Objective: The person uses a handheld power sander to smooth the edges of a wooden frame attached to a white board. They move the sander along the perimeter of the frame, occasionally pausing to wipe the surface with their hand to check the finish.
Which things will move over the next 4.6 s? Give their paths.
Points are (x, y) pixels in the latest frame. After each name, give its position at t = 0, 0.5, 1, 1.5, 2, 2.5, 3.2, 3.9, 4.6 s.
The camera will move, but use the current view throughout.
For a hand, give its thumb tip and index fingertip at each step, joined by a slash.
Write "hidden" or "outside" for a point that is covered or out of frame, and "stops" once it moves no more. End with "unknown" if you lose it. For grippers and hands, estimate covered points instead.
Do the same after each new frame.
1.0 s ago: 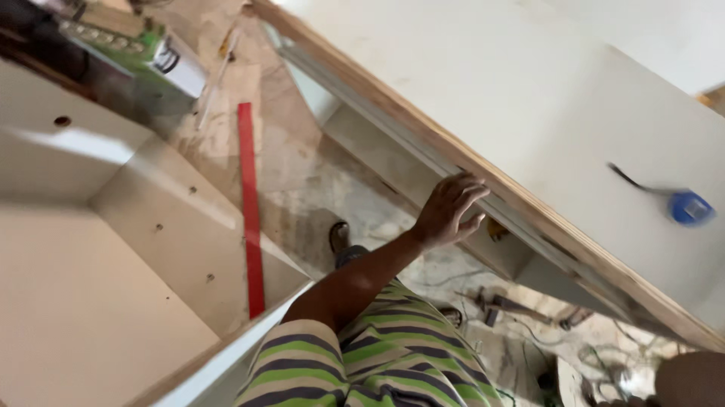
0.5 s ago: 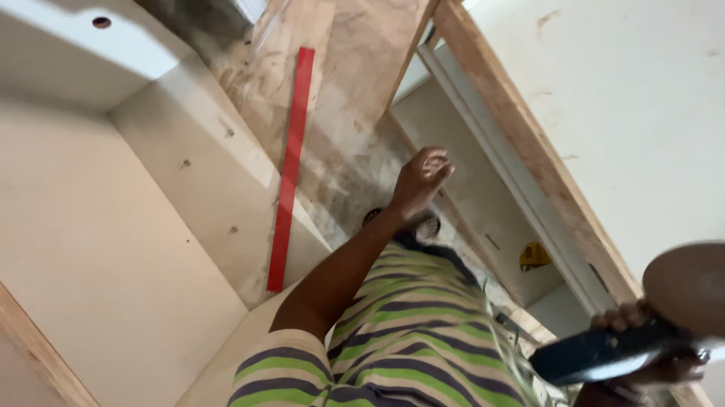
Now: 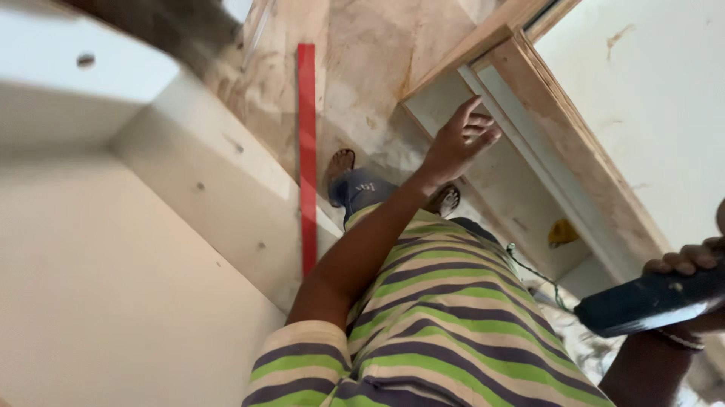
blue handheld power sander with brown disc: (668, 292) (611, 362) (599, 368) (601, 369) (614, 406) outside outside outside outside
white drawer with plywood edges: (646, 113) (646, 113) (646, 113) (646, 113) (646, 113) outside (719, 242) outside outside
left hand: (497, 133)/(479, 99) (547, 117)/(537, 111) (536, 96)/(515, 103) (534, 89)/(516, 96) (551, 243)/(551, 224) (671, 265)/(675, 241) (606, 299)/(603, 277) (672, 238)/(679, 218) (609, 283)/(620, 270)
right hand: outside/(712, 259) outside/(640, 357) outside/(619, 366) outside/(632, 369) outside/(611, 402) outside outside outside outside

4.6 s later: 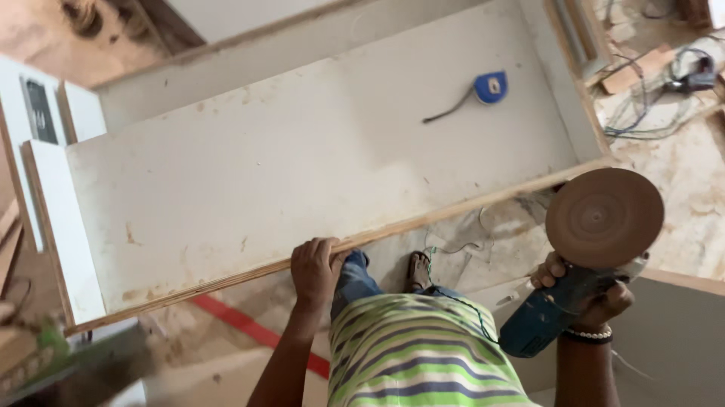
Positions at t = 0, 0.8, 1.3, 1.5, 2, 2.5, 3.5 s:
blue handheld power sander with brown disc: (580, 266) (532, 222) (548, 231) (551, 233) (536, 252) (539, 255) (544, 275)
white drawer with plywood edges: (328, 167) (315, 185) (306, 90) (307, 85) (287, 109) (303, 195) (281, 109)
left hand: (347, 250)/(335, 241) (329, 299)/(315, 288) (311, 185)/(304, 173) (314, 169)/(302, 157) (313, 185)/(297, 179) (331, 282)/(323, 272) (309, 182)/(292, 173)
right hand: (620, 287)/(570, 255) (576, 238)/(525, 214) (584, 230)/(548, 221) (570, 220)/(549, 221) (576, 274)/(530, 238) (574, 277)/(527, 247) (580, 298)/(536, 264)

